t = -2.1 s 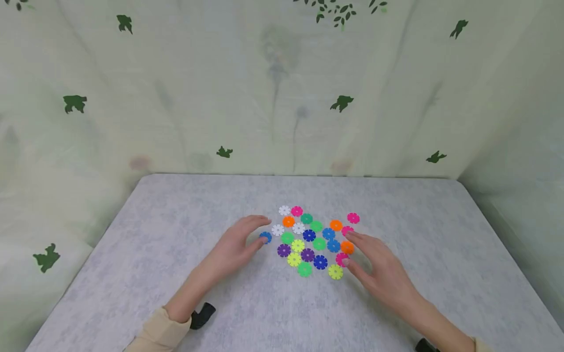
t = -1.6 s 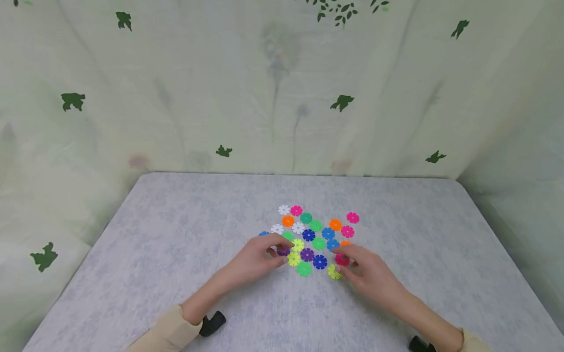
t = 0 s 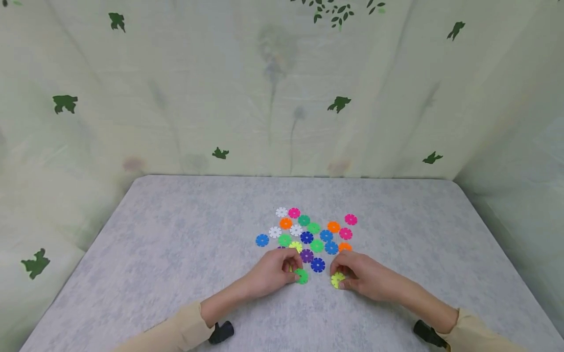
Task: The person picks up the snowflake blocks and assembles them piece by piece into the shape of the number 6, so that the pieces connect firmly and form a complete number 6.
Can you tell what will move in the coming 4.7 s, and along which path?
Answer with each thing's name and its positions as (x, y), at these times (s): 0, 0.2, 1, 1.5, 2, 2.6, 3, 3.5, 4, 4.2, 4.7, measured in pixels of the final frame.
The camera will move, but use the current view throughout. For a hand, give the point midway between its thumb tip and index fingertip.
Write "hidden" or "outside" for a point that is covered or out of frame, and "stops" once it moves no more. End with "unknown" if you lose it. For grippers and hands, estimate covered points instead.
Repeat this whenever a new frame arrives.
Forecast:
light green snowflake block: (301, 277) (298, 273) (295, 258) (302, 266) (304, 273) (302, 275) (298, 271) (295, 269) (295, 269) (296, 268) (299, 273)
yellow snowflake block: (337, 280) (340, 281) (330, 263) (318, 258) (314, 264) (309, 267) (303, 260) (302, 259) (302, 258) (302, 260) (305, 265)
left hand: (292, 274) (291, 272) (290, 256) (295, 262) (298, 267) (298, 269) (294, 263) (290, 261) (290, 262) (291, 262) (294, 268)
right hand: (326, 282) (329, 282) (321, 264) (311, 257) (307, 263) (303, 265) (308, 261) (309, 263) (314, 262) (315, 259) (312, 258)

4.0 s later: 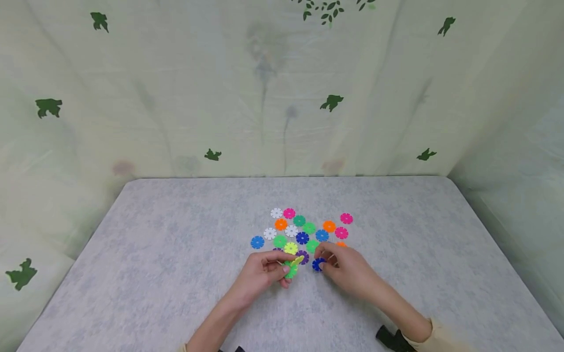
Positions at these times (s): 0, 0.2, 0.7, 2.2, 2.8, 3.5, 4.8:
light green snowflake block: (291, 271) (291, 270) (295, 275) (295, 294) (296, 294) (297, 296) (299, 307)
yellow snowflake block: (297, 260) (297, 262) (300, 267) (296, 280) (295, 280) (297, 282) (301, 291)
dark blue snowflake block: (318, 264) (321, 261) (314, 262) (298, 268) (296, 266) (298, 268) (305, 280)
pink snowflake block: hidden hidden hidden hidden (345, 273) (341, 272) (311, 272)
left hand: (286, 264) (287, 264) (289, 270) (291, 265) (289, 265) (291, 267) (298, 275)
right hand: (310, 263) (311, 260) (307, 259) (320, 262) (337, 275) (330, 272) (304, 271)

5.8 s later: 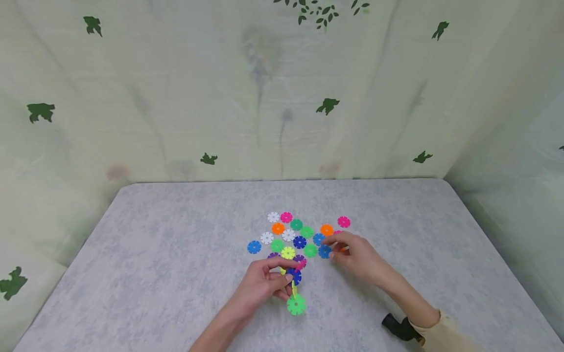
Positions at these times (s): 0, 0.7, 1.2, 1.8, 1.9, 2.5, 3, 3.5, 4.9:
light green snowflake block: (296, 305) (297, 306) (297, 305) (291, 304) (291, 304) (293, 308) (293, 310) (297, 314) (309, 317)
yellow snowflake block: (293, 289) (294, 289) (294, 288) (290, 289) (290, 289) (294, 293) (294, 294) (297, 297) (300, 306)
dark blue snowflake block: (293, 277) (295, 278) (294, 277) (293, 276) (293, 276) (298, 279) (299, 281) (300, 284) (292, 294)
pink snowflake block: (300, 265) (300, 266) (299, 264) (298, 265) (298, 265) (304, 271) (304, 273) (304, 275) (292, 280)
light blue snowflake block: (324, 251) (324, 252) (325, 256) (321, 265) (321, 267) (318, 264) (316, 265) (312, 266) (293, 268)
right hand: (318, 251) (315, 253) (316, 257) (313, 263) (311, 264) (310, 259) (308, 260) (305, 262) (327, 252)

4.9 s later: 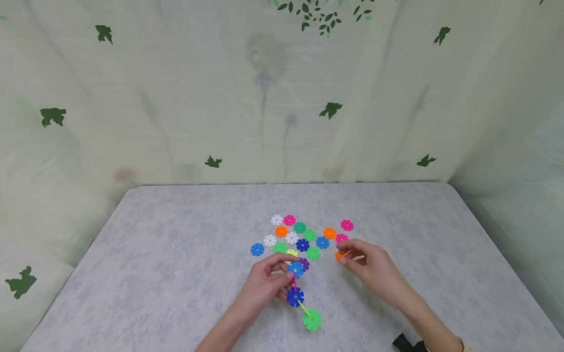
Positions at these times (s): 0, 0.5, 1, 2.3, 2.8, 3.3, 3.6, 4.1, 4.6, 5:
light green snowflake block: (312, 320) (311, 318) (312, 319) (314, 332) (308, 341) (317, 339) (313, 334) (310, 335) (309, 333) (308, 328)
yellow snowflake block: (303, 308) (304, 307) (303, 307) (306, 318) (301, 326) (307, 326) (304, 321) (301, 322) (301, 320) (300, 317)
dark blue snowflake block: (295, 296) (295, 296) (295, 296) (299, 306) (296, 313) (299, 314) (296, 310) (293, 310) (294, 308) (292, 304)
pink snowflake block: (294, 283) (294, 282) (294, 283) (301, 290) (298, 297) (298, 298) (295, 295) (294, 295) (293, 292) (292, 289)
light blue snowflake block: (296, 270) (296, 269) (295, 270) (304, 278) (303, 286) (301, 285) (297, 282) (296, 282) (296, 281) (295, 277)
orange snowflake block: (340, 256) (342, 256) (342, 258) (315, 270) (310, 276) (309, 275) (305, 273) (304, 273) (304, 272) (302, 268)
left hand: (288, 267) (288, 267) (289, 266) (296, 274) (297, 279) (297, 279) (294, 277) (293, 279) (291, 276) (290, 274)
right hand: (330, 255) (333, 254) (333, 259) (309, 268) (303, 275) (304, 271) (316, 261) (334, 239) stops

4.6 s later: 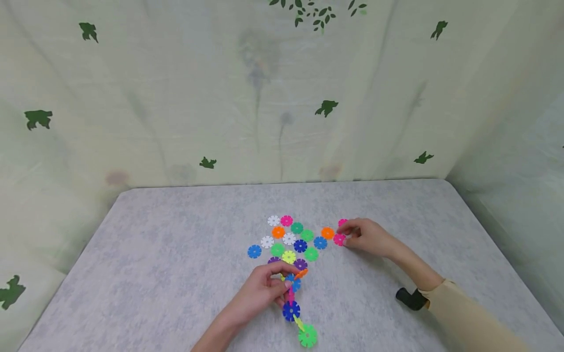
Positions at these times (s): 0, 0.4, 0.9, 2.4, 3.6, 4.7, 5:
light green snowflake block: (308, 336) (306, 332) (308, 326) (307, 335) (325, 328) (332, 326) (331, 327)
yellow snowflake block: (300, 324) (298, 320) (299, 315) (299, 324) (314, 325) (320, 326) (320, 327)
dark blue snowflake block: (292, 311) (290, 307) (291, 304) (292, 312) (301, 319) (307, 325) (308, 326)
pink snowflake block: (291, 295) (289, 292) (290, 289) (292, 297) (296, 308) (299, 315) (300, 316)
light blue snowflake block: (293, 284) (293, 280) (292, 276) (296, 285) (293, 297) (292, 304) (292, 304)
orange snowflake block: (301, 274) (300, 270) (298, 266) (304, 276) (296, 286) (292, 290) (293, 290)
pink snowflake block: (340, 240) (341, 242) (341, 243) (315, 268) (301, 274) (294, 277) (295, 278)
right hand: (333, 238) (334, 240) (334, 241) (306, 266) (293, 270) (335, 221) (336, 224)

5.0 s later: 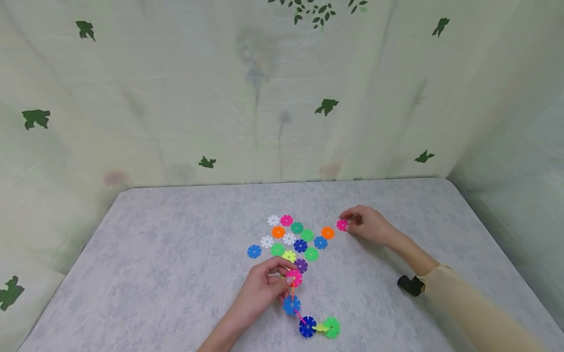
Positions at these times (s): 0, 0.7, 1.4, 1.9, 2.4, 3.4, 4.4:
light green snowflake block: (331, 328) (331, 328) (332, 326) (334, 325) (336, 328) (332, 340) (338, 337)
yellow snowflake block: (320, 328) (320, 328) (322, 326) (324, 325) (327, 329) (320, 339) (328, 337)
light blue snowflake block: (292, 305) (293, 305) (293, 303) (295, 304) (297, 307) (293, 311) (296, 316)
pink snowflake block: (343, 225) (346, 228) (340, 243) (324, 259) (313, 267) (306, 274) (306, 273)
right hand: (336, 223) (339, 227) (331, 242) (317, 256) (307, 264) (300, 272) (298, 272)

